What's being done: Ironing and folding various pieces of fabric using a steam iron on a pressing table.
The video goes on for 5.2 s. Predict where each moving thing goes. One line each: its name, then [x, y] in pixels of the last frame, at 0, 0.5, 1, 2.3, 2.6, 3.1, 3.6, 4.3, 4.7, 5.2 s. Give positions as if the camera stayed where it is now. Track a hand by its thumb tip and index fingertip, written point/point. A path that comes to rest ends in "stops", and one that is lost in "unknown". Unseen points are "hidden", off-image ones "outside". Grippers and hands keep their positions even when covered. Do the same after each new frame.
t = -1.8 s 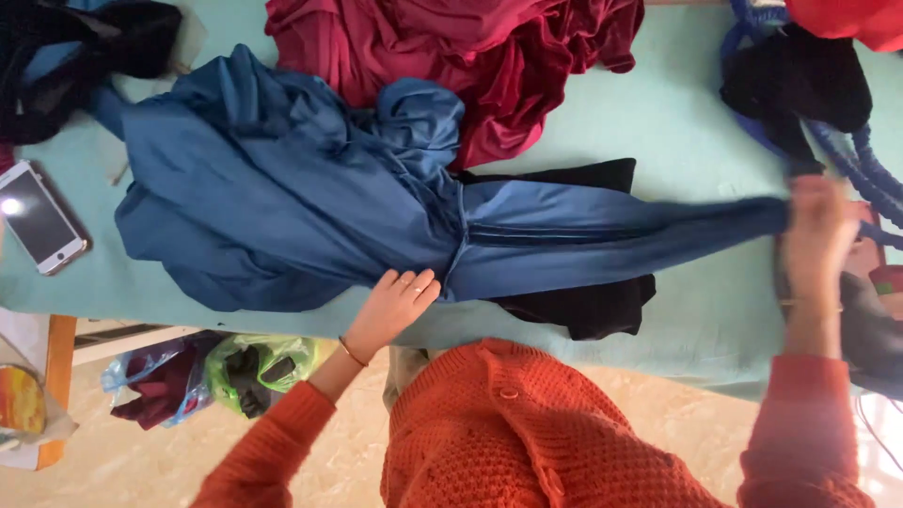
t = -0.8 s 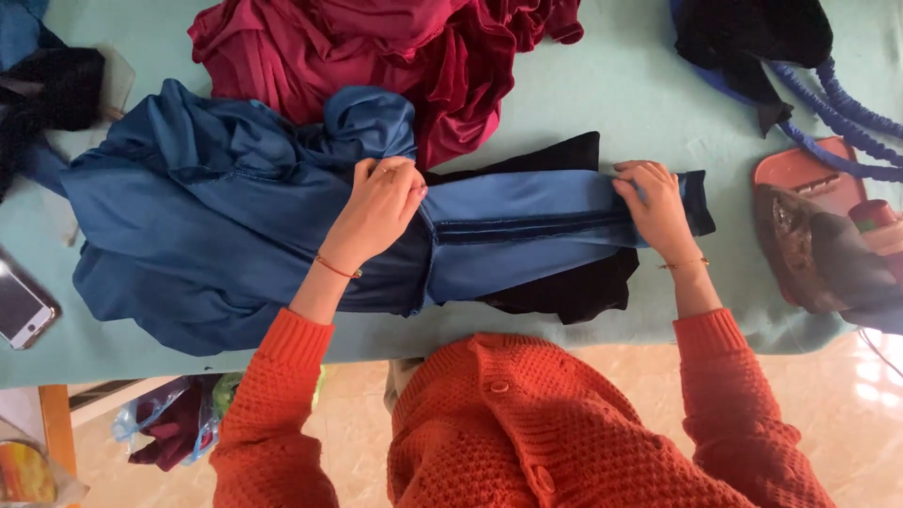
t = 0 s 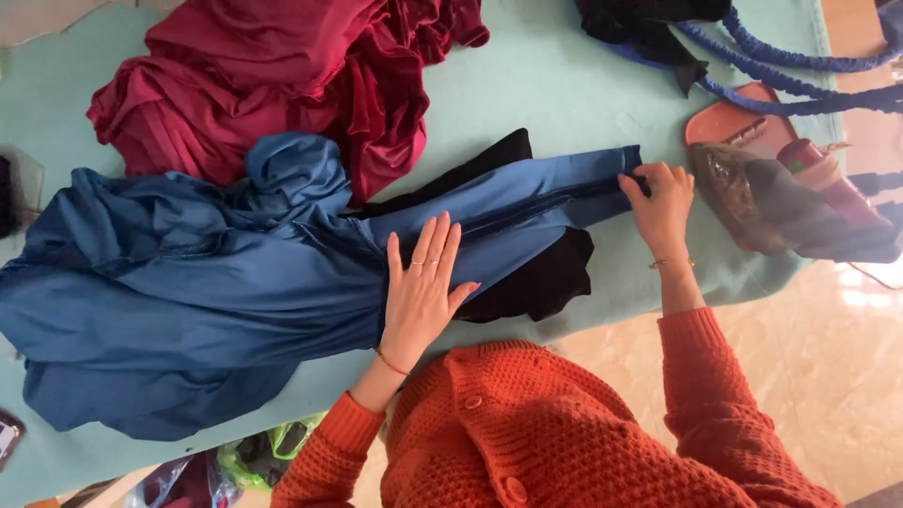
left hand: [480, 279]/[459, 224] [498, 282]/[487, 226] [503, 285]/[463, 231] [477, 298]/[423, 248] [459, 293]/[418, 247] [536, 275]/[514, 217] [550, 267]/[533, 210] [557, 263]/[546, 206] [553, 266]/[544, 210] [540, 253]/[525, 249]
right hand: [623, 175]/[641, 177] [688, 146]/[710, 147] [613, 164]/[626, 147] [401, 184]/[402, 176] [512, 221]/[490, 191] [573, 214]/[567, 193] [626, 179]/[651, 169] [679, 159]/[706, 147] [567, 222]/[567, 186] [567, 235]/[567, 225]

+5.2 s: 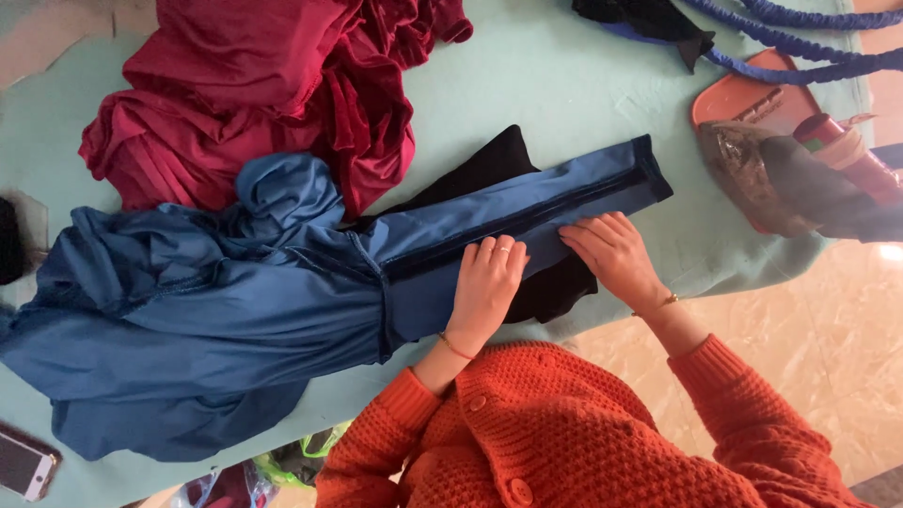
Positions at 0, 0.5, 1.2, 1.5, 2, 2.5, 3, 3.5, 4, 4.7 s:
blue long-sleeved garment: [247, 303] [246, 300] [285, 279] [299, 246] [294, 252] [281, 268] [265, 264] [250, 304] [245, 300] [235, 301]
black pressing cloth strip: [646, 17] [646, 17] [646, 17] [646, 17] [646, 17] [646, 17] [646, 17] outside [608, 128] [561, 389]
left hand: [533, 262]/[517, 259] [531, 261]/[515, 264] [535, 287]/[541, 283] [530, 276]/[523, 262] [512, 262]/[512, 262] [505, 291]/[477, 245] [483, 267]/[438, 222] [528, 292]/[512, 237] [520, 298]/[509, 254] [406, 434]/[392, 425]
right hand: [561, 240]/[560, 230] [569, 240]/[572, 236] [515, 200]/[520, 197] [525, 191]/[530, 187] [515, 188]/[508, 177] [536, 262]/[521, 215] [593, 202]/[590, 155] [604, 25]/[602, 13] [676, 84]/[686, 131] [747, 313]/[714, 300]

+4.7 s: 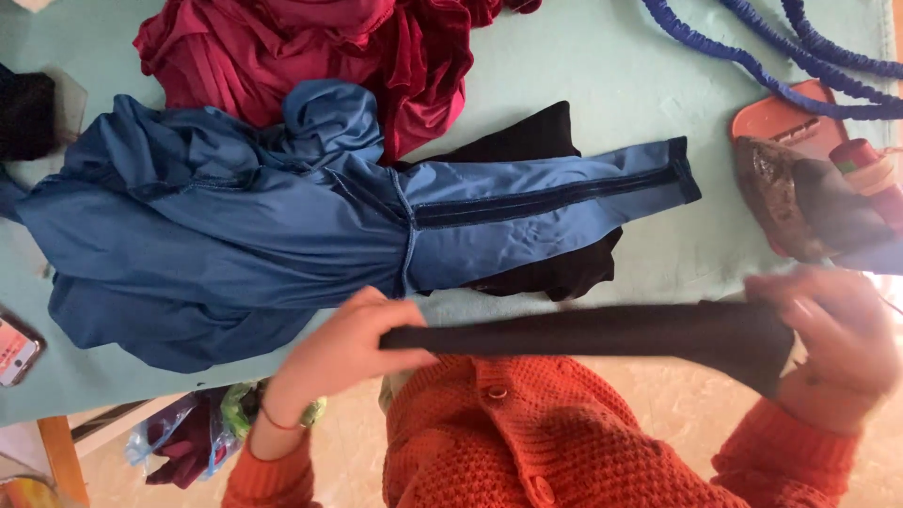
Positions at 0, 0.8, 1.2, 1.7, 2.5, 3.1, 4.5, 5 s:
black pressing cloth strip: [607, 332] [524, 226] [508, 224] [436, 254] [428, 244] [454, 237] [522, 223] [645, 229]
steam iron with red handle: [830, 205] [830, 205] [835, 200] [593, 228] [547, 229] [577, 229] [848, 172] [850, 169]
left hand: [434, 359]/[420, 350] [513, 249]/[496, 195] [453, 243]/[420, 198] [393, 242]/[378, 210] [367, 239]/[356, 206] [356, 245]/[353, 219] [439, 206]/[436, 210] [632, 293]/[633, 281]
right hand: [785, 306]/[751, 293] [574, 241]/[572, 188] [808, 156]/[828, 152] [599, 206]/[612, 180] [554, 226]/[578, 190] [568, 227]/[600, 202] [857, 130]/[867, 137] [692, 232]/[671, 221]

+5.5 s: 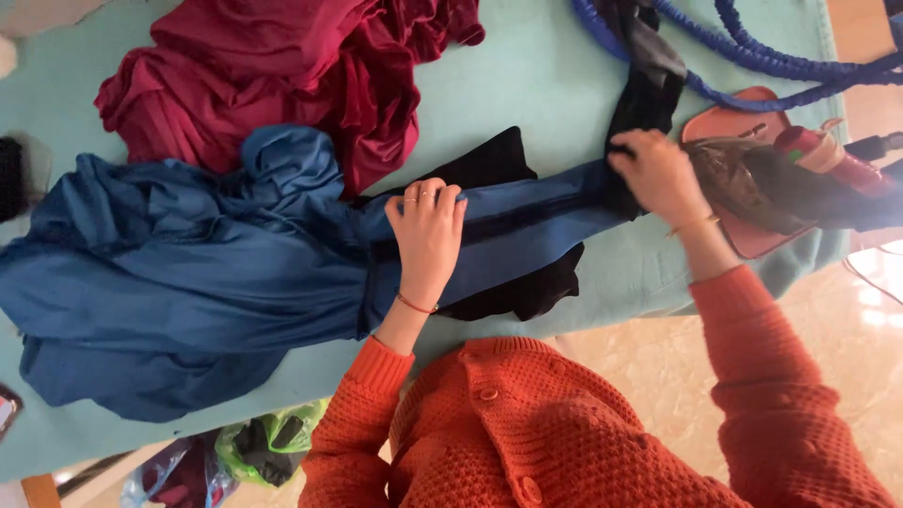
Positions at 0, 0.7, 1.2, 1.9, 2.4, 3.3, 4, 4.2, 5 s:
blue long-sleeved garment: [233, 275] [236, 276] [240, 273] [246, 277] [244, 297] [226, 281] stops
left hand: [463, 203]/[455, 189] [471, 198]/[451, 211] [466, 207]/[448, 206] [455, 241]/[447, 224] [425, 257]/[428, 257] [355, 282]/[328, 234] unknown
right hand: [617, 153]/[617, 135] [625, 158]/[641, 153] [621, 170]/[640, 172] [782, 195]/[786, 210] [848, 242]/[847, 265] [562, 215]/[563, 196] [567, 203]/[571, 207] [553, 206]/[561, 202] [631, 125]/[652, 91]

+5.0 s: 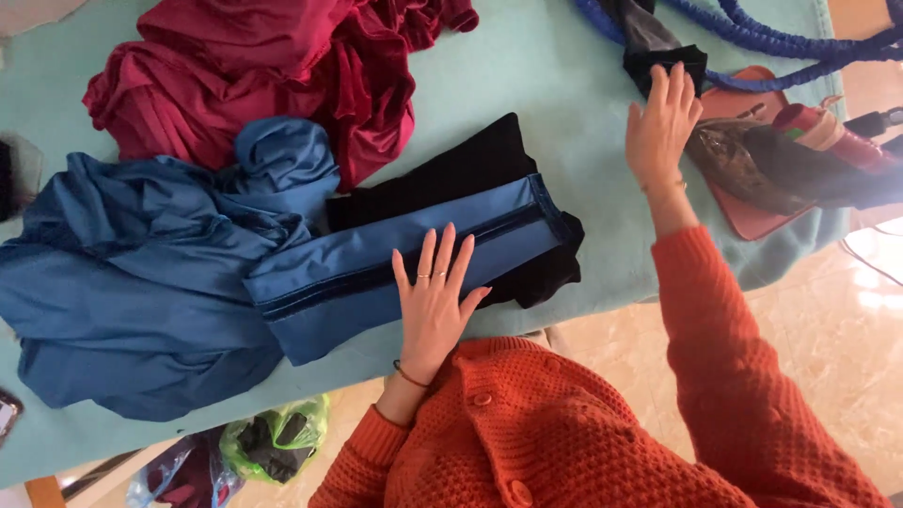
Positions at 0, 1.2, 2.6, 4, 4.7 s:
black pressing cloth strip: [656, 54] [693, 336] [538, 323] [472, 253] [436, 290]
steam iron with red handle: [790, 162] [790, 162] [790, 162] [777, 162] [433, 267]
left hand: [491, 287]/[470, 236] [512, 370]/[515, 333] [403, 354]/[398, 349] [395, 289]/[349, 259] [350, 294]/[331, 263]
right hand: [632, 106]/[654, 70] [879, 219]/[892, 217] [631, 269]/[641, 254] [757, 148]/[779, 130] [402, 293]/[424, 250]

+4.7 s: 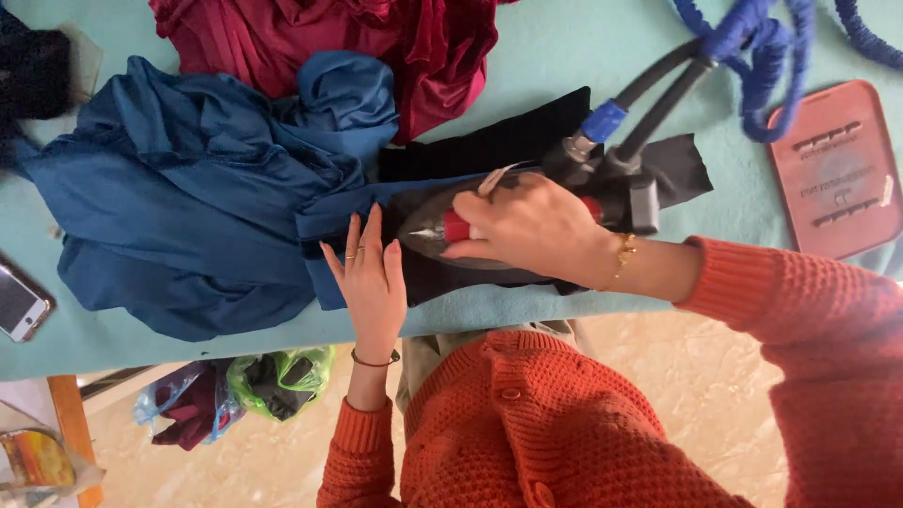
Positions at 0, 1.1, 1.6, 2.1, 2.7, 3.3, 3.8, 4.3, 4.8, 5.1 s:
black pressing cloth strip: [487, 254] [476, 254] [482, 234] [490, 229] [527, 220] [615, 205] [788, 71] [740, 62] stops
steam iron with red handle: [501, 226] [478, 234] [625, 208] [630, 206] [810, 205] [891, 194] stops
left hand: [398, 243]/[382, 208] [361, 254]/[358, 223] [339, 265]/[342, 242] [416, 230]/[402, 211] [413, 204]/[407, 200] [591, 266]/[589, 266] [537, 266]/[531, 214] [561, 242]/[559, 206] [601, 225]/[596, 180] [571, 217]/[559, 200]
right hand: [457, 250]/[489, 209] [433, 265]/[468, 225] [601, 225]/[634, 189] [601, 221]/[646, 195] [811, 182]/[825, 168] [702, 249]/[706, 185] [832, 47]/outside [612, 208]/[619, 199] [606, 213]/[613, 202] [585, 232]/[599, 201]

